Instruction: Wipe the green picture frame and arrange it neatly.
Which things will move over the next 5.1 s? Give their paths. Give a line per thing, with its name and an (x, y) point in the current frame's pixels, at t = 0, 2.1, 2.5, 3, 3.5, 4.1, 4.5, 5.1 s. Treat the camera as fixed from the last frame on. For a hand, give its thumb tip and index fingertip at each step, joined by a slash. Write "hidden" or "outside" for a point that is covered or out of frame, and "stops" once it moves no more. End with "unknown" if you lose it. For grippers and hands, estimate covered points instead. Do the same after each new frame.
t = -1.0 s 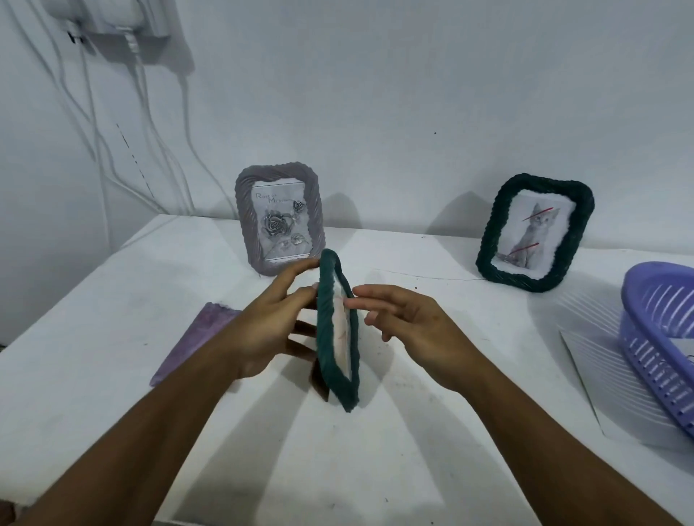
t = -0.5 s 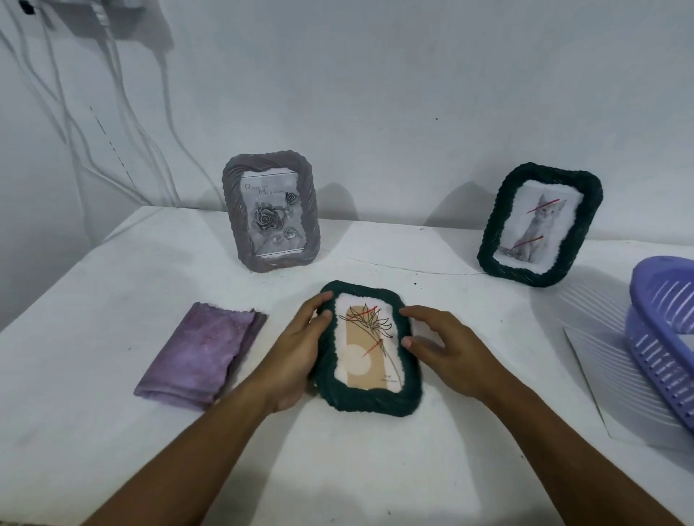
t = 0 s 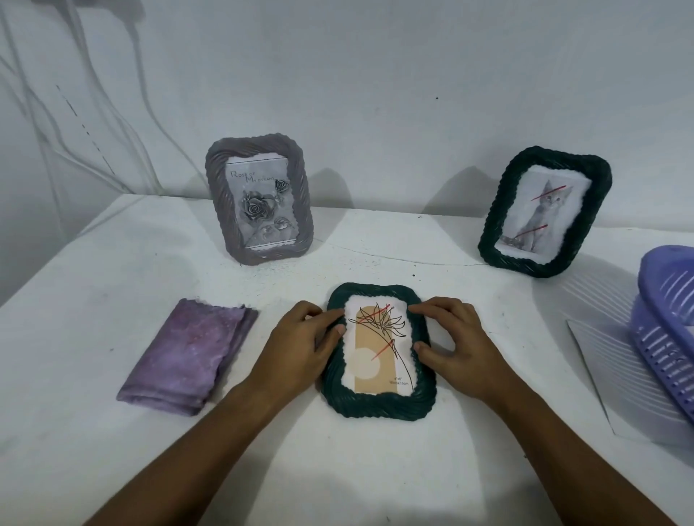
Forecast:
purple cloth: (186, 355) (486, 290) (382, 324) (363, 315) (366, 340) (387, 299) (385, 307) (402, 282)
left hand: (341, 323)/(342, 304) (343, 343)/(336, 301) (344, 352)/(345, 307) (345, 355)/(346, 301) (345, 355)/(348, 306) (344, 356)/(346, 304) (343, 357)/(346, 303) (353, 280)/(355, 255)
right hand: (415, 344)/(409, 309) (524, 255)/(491, 260) (387, 343)/(385, 311) (363, 350)/(366, 330) (372, 387)/(379, 386) (389, 325)/(392, 324) (384, 332)/(387, 336) (432, 268)/(401, 271)

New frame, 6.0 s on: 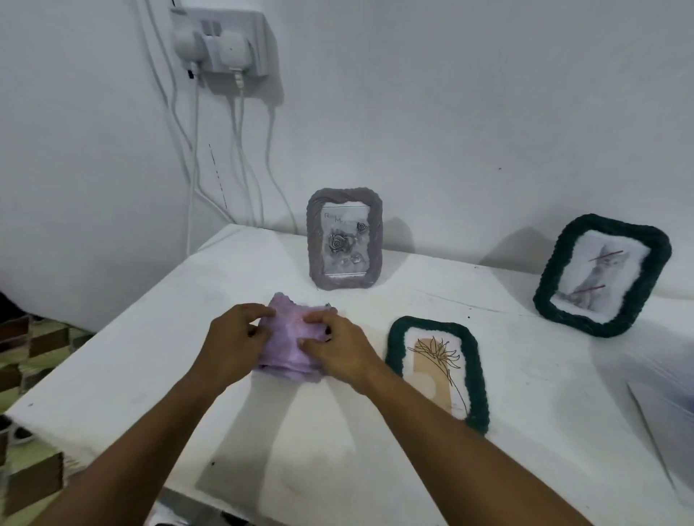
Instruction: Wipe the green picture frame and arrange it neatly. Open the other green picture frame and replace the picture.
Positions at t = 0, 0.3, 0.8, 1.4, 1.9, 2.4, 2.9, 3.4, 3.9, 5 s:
green frame with flower picture: (437, 374) (437, 374) (437, 374) (437, 373) (466, 321) (484, 254) (475, 229) (473, 241) stops
purple cloth: (292, 338) (283, 352) (299, 355) (261, 349) stops
left hand: (264, 327)/(275, 312) (253, 348)/(264, 339) (296, 334)/(308, 327) (403, 365)/(413, 332) (414, 319)/(424, 280) (439, 261)/(449, 224) (435, 242)/(450, 195) (431, 254)/(449, 207) (428, 258)/(445, 215) (542, 266)/(568, 237)
right hand: (302, 339)/(303, 316) (291, 358)/(293, 338) (338, 338)/(341, 314) (464, 378)/(461, 346) (499, 326)/(513, 276) (510, 269)/(532, 219) (497, 258)/(523, 197) (495, 270)/(523, 213) (505, 269)/(530, 218) (640, 279)/(649, 243)

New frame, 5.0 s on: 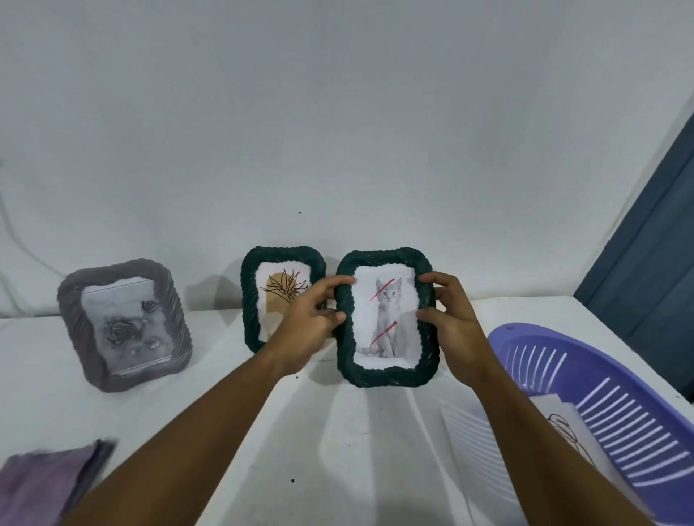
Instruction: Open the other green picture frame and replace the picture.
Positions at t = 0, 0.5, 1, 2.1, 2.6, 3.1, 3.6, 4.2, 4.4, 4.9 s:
green woven picture frame: (386, 317) (298, 425) (245, 450) (276, 508) (272, 508) (272, 506) (268, 506) stops
cat picture print: (386, 317) (297, 422) (243, 447) hidden hidden hidden hidden hidden hidden hidden
left hand: (340, 318)/(356, 284) (239, 426)/(257, 382) (213, 411)/(211, 372) (232, 506)/(239, 467) (235, 473)/(237, 446) (237, 477)/(238, 434) (237, 480)/(243, 420) outside outside outside
right hand: (422, 315)/(419, 280) (328, 413)/(326, 375) (281, 402)/(284, 388) (308, 466)/(311, 437) (295, 471)/(301, 430) (296, 471)/(296, 416) (296, 467)/(295, 417) outside outside outside

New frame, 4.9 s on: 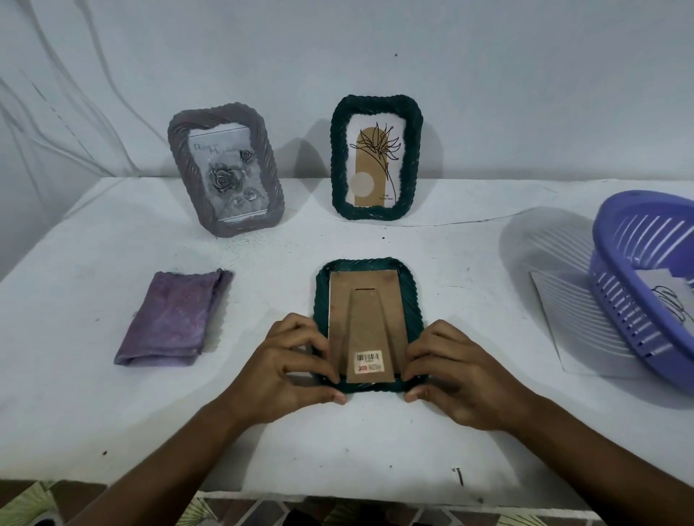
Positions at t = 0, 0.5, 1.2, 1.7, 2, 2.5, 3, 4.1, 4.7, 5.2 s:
brown cardboard frame backing: (368, 324) (367, 323) (365, 311) (303, 296) (268, 316) (266, 326) (255, 324) stops
cat picture print: hidden hidden hidden (359, 311) (359, 311) (359, 311) (358, 310) (539, 288) (589, 323) (582, 333)
purple plastic basket: (648, 284) (648, 284) (648, 284) (648, 284) (648, 284) (648, 284) (648, 284) outside outside outside
left hand: (349, 394)/(343, 376) (368, 328)/(341, 318) (391, 305)/(349, 289) (313, 283)/(284, 270) (283, 300)/(254, 301) (281, 299)/(241, 285) (331, 291)/(312, 260) (510, 299)/(517, 269) (573, 330)/(572, 297) (611, 287)/(606, 249)
right hand: (403, 388)/(403, 374) (415, 302)/(408, 283) (415, 295)/(406, 279) (413, 295)/(405, 284) (398, 301)/(406, 299) (385, 316)/(406, 311) (388, 316)/(402, 317) (618, 283)/(630, 251) (624, 280)/(627, 251) (651, 330)/(681, 313)

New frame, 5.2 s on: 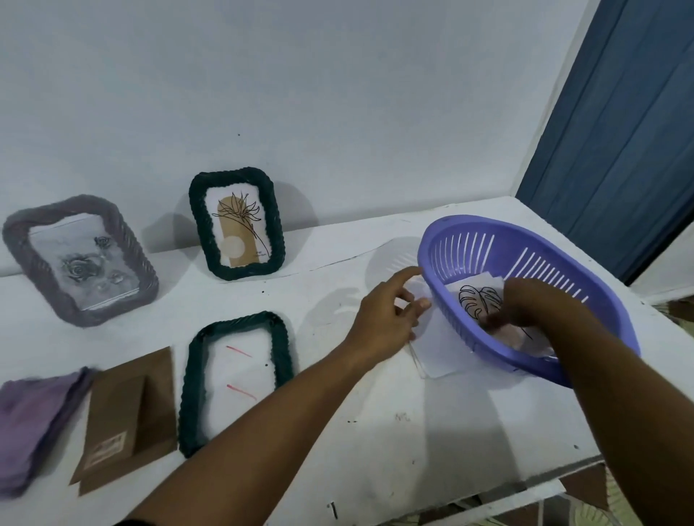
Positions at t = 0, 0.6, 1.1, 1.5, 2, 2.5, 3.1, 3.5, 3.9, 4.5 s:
leaf drawing print: (484, 306) (488, 300) (487, 309) (499, 293) (339, 208) (233, 281) (196, 400) (204, 392) (198, 390) (203, 388)
left hand: (428, 299)/(422, 269) (440, 304)/(429, 272) (436, 314)/(428, 274) (423, 295)/(418, 270) (380, 202)/(370, 178) (256, 275)/(233, 236) (206, 358)/(210, 339) (219, 367)/(216, 349) (217, 363)/(212, 343) (218, 366)/(210, 343)
right hand: (478, 325)/(499, 305) (490, 319)/(517, 300) (499, 319)/(522, 301) (516, 282)/(530, 272) (384, 205)/(364, 219) (307, 269)/(306, 241) (256, 364)/(254, 339) stops

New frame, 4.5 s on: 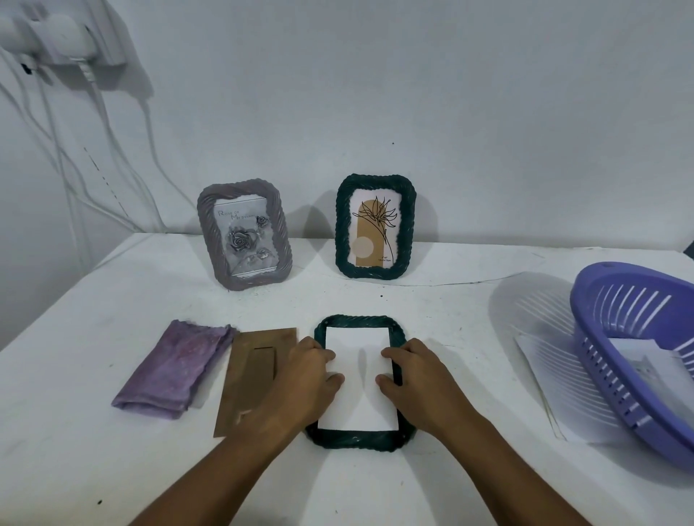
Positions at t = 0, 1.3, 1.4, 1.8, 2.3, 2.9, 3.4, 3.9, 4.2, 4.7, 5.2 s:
brown cardboard frame backing: (253, 375) (263, 373) (260, 374) (262, 376) (331, 368) (360, 374) stops
left hand: (343, 357)/(336, 333) (295, 383)/(248, 365) (291, 387)/(242, 376) (275, 388)/(242, 380) (345, 371)/(310, 357) (378, 375)/(339, 357) (377, 379)/(340, 362) (380, 378)/(340, 361) (374, 368)/(342, 345) (232, 370)/(219, 360) (336, 337)/(328, 315)
right hand: (377, 366)/(380, 338) (400, 354)/(398, 334) (397, 357)/(397, 338) (398, 362)/(398, 345) (413, 357)/(400, 345) (415, 359)/(402, 344) (414, 359)/(402, 345) (413, 360)/(401, 345) (410, 359)/(401, 345) (409, 360)/(401, 347) (383, 343)/(391, 314)

